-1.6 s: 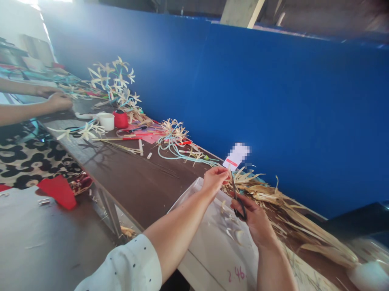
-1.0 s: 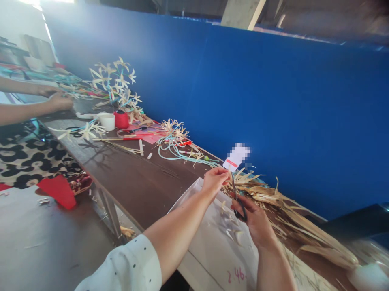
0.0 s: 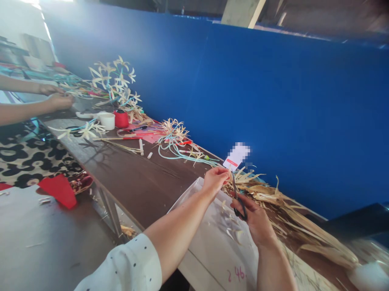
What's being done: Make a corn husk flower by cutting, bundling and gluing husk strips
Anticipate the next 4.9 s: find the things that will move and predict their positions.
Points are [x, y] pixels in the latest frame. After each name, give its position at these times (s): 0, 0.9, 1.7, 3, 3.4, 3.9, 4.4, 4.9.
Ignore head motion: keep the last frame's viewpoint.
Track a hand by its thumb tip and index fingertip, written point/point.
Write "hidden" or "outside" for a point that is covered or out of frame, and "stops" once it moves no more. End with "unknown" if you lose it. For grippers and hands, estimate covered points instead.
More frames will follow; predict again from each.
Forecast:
black-handled scissors: [237, 198] [237, 198] [237, 198] [237, 198] [238, 198] [242, 196] [252, 198] [267, 205]
left hand: [230, 172]/[230, 172] [231, 173]/[230, 173] [231, 173]/[229, 173] [231, 174]/[230, 174] [231, 173]/[229, 174] [233, 174]/[230, 175] [235, 176]/[233, 176] [236, 178]/[234, 180]
right hand: [234, 201]/[232, 193] [234, 202]/[232, 193] [234, 202]/[232, 193] [235, 201]/[232, 194] [235, 201]/[233, 194] [238, 198]/[238, 190] [248, 196]/[250, 192] [261, 208]/[267, 213]

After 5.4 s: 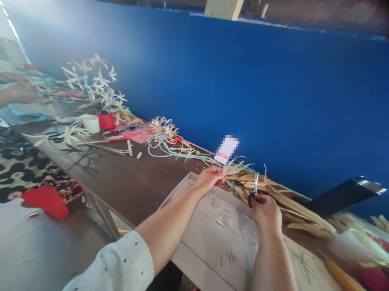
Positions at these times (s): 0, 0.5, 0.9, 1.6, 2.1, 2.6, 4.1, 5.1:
black-handled scissors: [255, 193] [251, 193] [246, 197] [249, 197] [239, 190] [230, 191] [242, 195] hidden
short light-blue flower stem: [225, 171] [226, 172] [226, 171] [226, 173] [230, 179] [231, 184] [228, 182] [236, 186]
left hand: [227, 174]/[228, 173] [228, 173]/[226, 177] [228, 174]/[227, 175] [229, 174]/[226, 177] [234, 180]/[230, 180] [233, 182]/[231, 182] [230, 181]/[231, 179] [236, 188]/[236, 189]
right hand: [248, 195]/[253, 199] [247, 196]/[250, 199] [245, 198]/[247, 200] [247, 198]/[251, 202] [239, 193]/[244, 196] [229, 193]/[232, 193] [246, 193]/[247, 194] unknown

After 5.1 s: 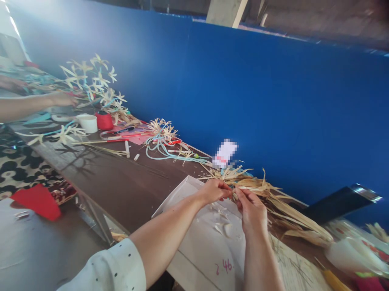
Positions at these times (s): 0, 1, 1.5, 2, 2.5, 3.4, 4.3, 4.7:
short light-blue flower stem: [233, 191] [234, 191] [233, 190] [235, 192] [234, 192] [231, 194] [222, 187] [230, 194]
left hand: [234, 193]/[233, 193] [235, 193]/[233, 195] [237, 192]/[233, 197] [236, 197]/[234, 200] [236, 194]/[232, 198] [215, 199]/[213, 199] [221, 188]/[218, 190] [226, 193]/[223, 193]

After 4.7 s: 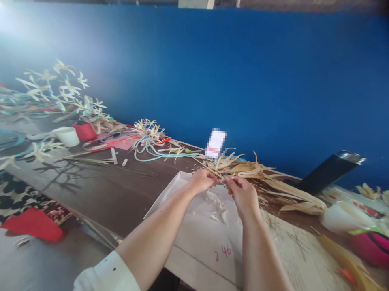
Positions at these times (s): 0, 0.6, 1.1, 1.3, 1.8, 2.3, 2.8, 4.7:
short light-blue flower stem: [222, 182] [223, 180] [223, 181] [227, 182] [227, 183] [227, 183] [224, 174] [225, 180]
left hand: [219, 182]/[216, 183] [221, 182]/[221, 182] [222, 197]/[220, 196] [217, 205]/[217, 204] [214, 220]/[212, 215] [223, 207]/[219, 203] [222, 178]/[218, 179] [225, 183]/[220, 183]
right hand: [227, 175]/[225, 178] [225, 176]/[224, 177] [226, 180]/[226, 181] [229, 182]/[229, 181] [228, 182]/[229, 181] [230, 182]/[230, 180] [219, 188]/[221, 195] unknown

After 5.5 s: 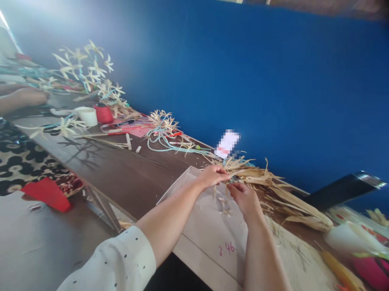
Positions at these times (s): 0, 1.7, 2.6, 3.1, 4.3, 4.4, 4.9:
short light-blue flower stem: [231, 179] [233, 178] [220, 161] [220, 160] [225, 162] [226, 164] [230, 178]
thin straight corn husk strip: hidden hidden hidden hidden [255, 159] [253, 157] [237, 168]
left hand: [232, 177]/[228, 177] [232, 181]/[231, 180] [218, 162]/[218, 164] [216, 163]/[217, 165] [222, 167]/[222, 170] [223, 169]/[223, 171] [231, 176]/[231, 179]
right hand: [229, 184]/[228, 188] [250, 178]/[249, 175] [248, 186]/[247, 189] [231, 174]/[228, 174] [247, 177]/[248, 175] [247, 180]/[247, 180] [243, 180]/[235, 182]

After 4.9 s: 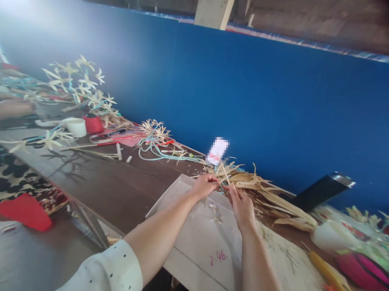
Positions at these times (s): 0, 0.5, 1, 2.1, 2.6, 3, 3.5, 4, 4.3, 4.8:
short light-blue flower stem: [219, 184] [220, 187] [222, 186] [225, 184] [223, 185] [226, 184] [225, 182] [227, 186] stops
thin straight corn husk strip: [226, 175] [219, 178] [223, 179] [231, 173] [222, 177] [230, 175] [243, 186] [236, 182] [234, 189] [240, 192]
left hand: [221, 183]/[220, 185] [221, 186]/[221, 188] [225, 185]/[223, 192] [221, 186]/[220, 190] [222, 183]/[221, 189] [222, 186]/[221, 191] [222, 184]/[222, 190] [225, 189]/[223, 194] stops
right hand: [231, 186]/[224, 188] [223, 190]/[221, 183] [227, 190]/[225, 184] [234, 189]/[233, 182] [227, 189]/[225, 181] [235, 189]/[234, 182] [248, 198]/[249, 193] [235, 187]/[236, 182] [234, 188]/[231, 189] [248, 187]/[246, 190]

